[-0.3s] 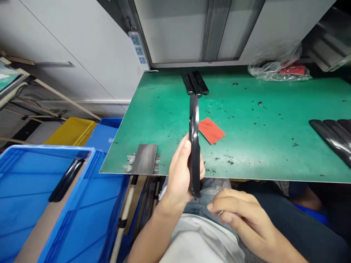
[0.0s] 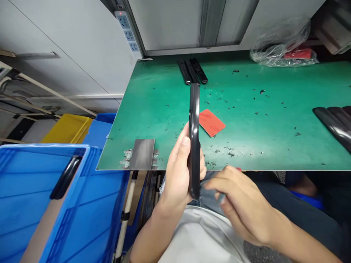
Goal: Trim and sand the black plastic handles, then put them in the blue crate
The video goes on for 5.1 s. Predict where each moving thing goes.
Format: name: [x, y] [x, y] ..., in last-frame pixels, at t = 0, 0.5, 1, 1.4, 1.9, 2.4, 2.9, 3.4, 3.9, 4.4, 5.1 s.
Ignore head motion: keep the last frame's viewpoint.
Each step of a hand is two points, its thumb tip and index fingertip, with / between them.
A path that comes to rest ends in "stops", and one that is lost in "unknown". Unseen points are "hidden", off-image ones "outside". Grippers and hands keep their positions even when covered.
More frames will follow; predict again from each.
black plastic handle: [194, 142] [194, 140] [177, 136] [179, 137] [190, 137] [187, 139] [182, 147] [194, 158] [201, 161] [201, 158] [218, 175]
red-handled trimming knife: [230, 183] [223, 169] [215, 190] [213, 170] [218, 161] [220, 167] [219, 173] [268, 193] [270, 180] [271, 178] [320, 185]
left hand: [188, 134]/[195, 123] [189, 133]/[198, 127] [167, 131]/[176, 129] [171, 130]/[177, 120] [184, 130]/[196, 131] [182, 129]/[194, 131] [175, 133]/[183, 151] [195, 169]/[211, 156] [201, 170]/[219, 160] [199, 172]/[218, 156] [207, 176]/[228, 152]
right hand: [218, 200]/[207, 191] [190, 209]/[208, 180] [200, 186]/[197, 191] [193, 202]/[201, 170] [185, 202]/[206, 175] [186, 192]/[207, 183] [193, 188]/[204, 188] [235, 215]/[217, 189] [208, 218]/[224, 187] [203, 204]/[229, 187] [214, 204]/[246, 192]

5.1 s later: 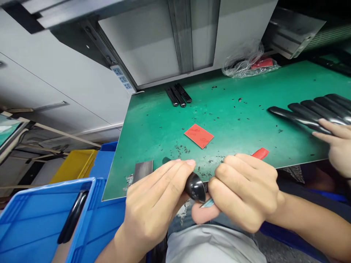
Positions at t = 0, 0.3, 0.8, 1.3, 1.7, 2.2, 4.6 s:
black plastic handle: [192, 184] [185, 202] [203, 205] [200, 198] [197, 196] [198, 208] [193, 209]
red-handled trimming knife: [235, 179] [260, 196] [242, 182] [236, 181] [237, 177] [235, 180] [221, 209]
left hand: [188, 187]/[193, 165] [187, 227]/[187, 161] [197, 217]/[201, 172] [196, 213]/[199, 172] [196, 202]/[197, 167] [193, 186]/[196, 162] [182, 166]/[186, 155]

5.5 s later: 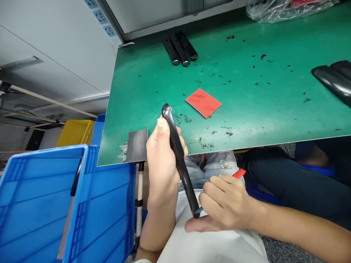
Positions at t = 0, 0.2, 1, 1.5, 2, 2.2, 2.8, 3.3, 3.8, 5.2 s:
black plastic handle: [180, 161] [176, 157] [167, 146] [162, 163] [173, 167] [173, 168] [175, 172] [179, 181] [181, 183] [206, 194]
red-handled trimming knife: [220, 192] [221, 190] [245, 197] [261, 171] [244, 176] [246, 177] [251, 178] [256, 184] [246, 186] [258, 188]
left hand: [162, 113]/[179, 130] [156, 113]/[168, 110] [162, 145]/[118, 115] [176, 179]/[195, 172] [184, 187]/[205, 175] [183, 186]/[205, 174] [183, 189]/[210, 174] [183, 196]/[210, 180] [188, 201]/[211, 191] [210, 213]/[215, 168]
right hand: [183, 231]/[211, 208] [184, 214]/[209, 205] [207, 183]/[211, 192] [248, 182]/[228, 166] [197, 248]/[216, 192] [196, 230]/[218, 191] [197, 219]/[224, 194] [207, 220]/[228, 203] [211, 234]/[227, 206] [220, 248]/[241, 204]

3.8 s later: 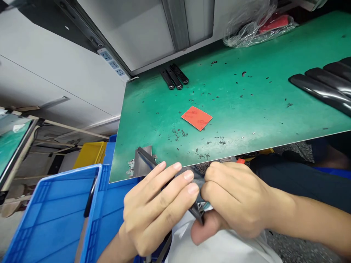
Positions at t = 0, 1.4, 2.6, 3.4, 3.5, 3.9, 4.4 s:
black plastic handle: [172, 186] [192, 194] [189, 194] [182, 204] stops
red-handled trimming knife: [222, 186] [230, 186] [224, 178] [212, 176] [214, 167] [212, 162] [215, 161]
left hand: [179, 202]/[194, 190] [197, 211]/[198, 173] [190, 213]/[195, 174] unknown
right hand: [191, 221]/[212, 205] [195, 229]/[222, 202] [198, 196]/[214, 197] [197, 189]/[195, 171] [188, 209]/[202, 180] [178, 202]/[206, 175] [179, 200]/[208, 175]

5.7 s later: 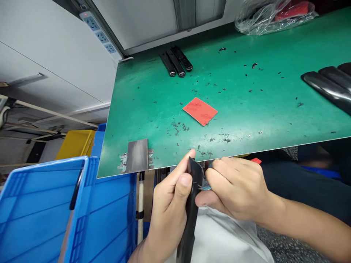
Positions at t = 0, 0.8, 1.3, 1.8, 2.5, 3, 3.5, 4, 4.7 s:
black plastic handle: [191, 207] [192, 205] [193, 205] [194, 204] [189, 199] [189, 197] [190, 195] [190, 191] [185, 183]
red-handled trimming knife: [229, 175] [222, 185] [222, 196] [225, 196] [219, 184] [218, 184] [218, 191] [218, 195] [217, 205]
left hand: [187, 170]/[191, 153] [188, 154]/[194, 145] unknown
right hand: [197, 202]/[213, 187] [195, 216]/[207, 199] [194, 232]/[210, 210] [191, 231]/[213, 211] [192, 236]/[210, 199] [185, 222]/[206, 194] [187, 222]/[210, 205] [189, 234]/[208, 209] [191, 250]/[209, 221]

